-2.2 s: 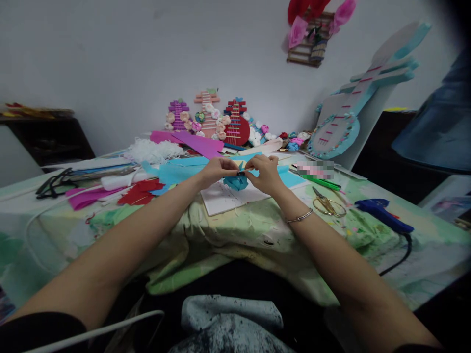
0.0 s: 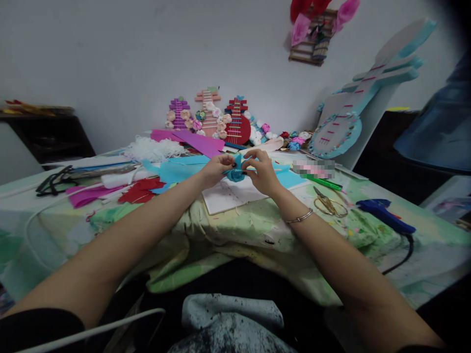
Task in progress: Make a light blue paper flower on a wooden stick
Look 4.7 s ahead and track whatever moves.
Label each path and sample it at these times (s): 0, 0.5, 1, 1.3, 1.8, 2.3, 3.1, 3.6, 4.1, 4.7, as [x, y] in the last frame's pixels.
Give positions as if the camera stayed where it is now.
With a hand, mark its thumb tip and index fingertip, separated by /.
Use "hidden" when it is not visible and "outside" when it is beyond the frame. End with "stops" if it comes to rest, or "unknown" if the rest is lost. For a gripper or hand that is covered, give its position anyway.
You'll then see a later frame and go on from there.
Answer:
light blue paper flower on a wooden stick: [236, 173] [236, 172] [236, 172] [237, 175] [239, 176] [238, 174] [238, 178] [239, 181] stops
left hand: [241, 166]/[238, 164] [240, 164]/[236, 161] [241, 165]/[237, 161] [240, 167]/[238, 161] [239, 170]/[239, 163] [240, 169]/[239, 163] [241, 173]/[238, 170] [240, 174]/[239, 174] stops

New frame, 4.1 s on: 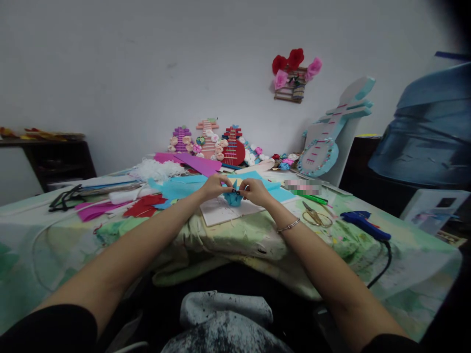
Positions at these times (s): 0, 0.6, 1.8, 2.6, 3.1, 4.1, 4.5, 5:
left hand: [235, 190]/[233, 190] [235, 191]/[233, 190] [235, 192]/[235, 191] [231, 177]/[232, 180] [229, 197]/[238, 184] [231, 185]/[233, 178] [232, 183]/[232, 179] [231, 180]/[229, 178]

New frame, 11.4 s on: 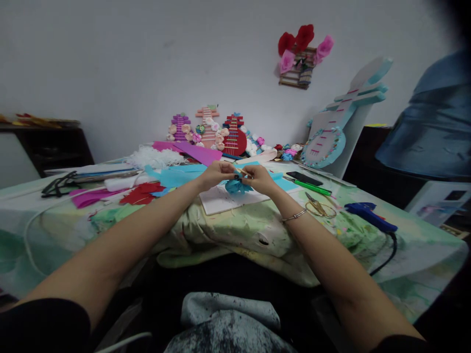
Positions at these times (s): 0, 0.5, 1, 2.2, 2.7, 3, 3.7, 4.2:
right hand: [243, 180]/[243, 180] [242, 178]/[244, 179] [243, 180]/[243, 181] [240, 173]/[240, 179] [247, 172]/[240, 170] [246, 172]/[240, 170] [243, 172]/[243, 174] [245, 172]/[243, 177]

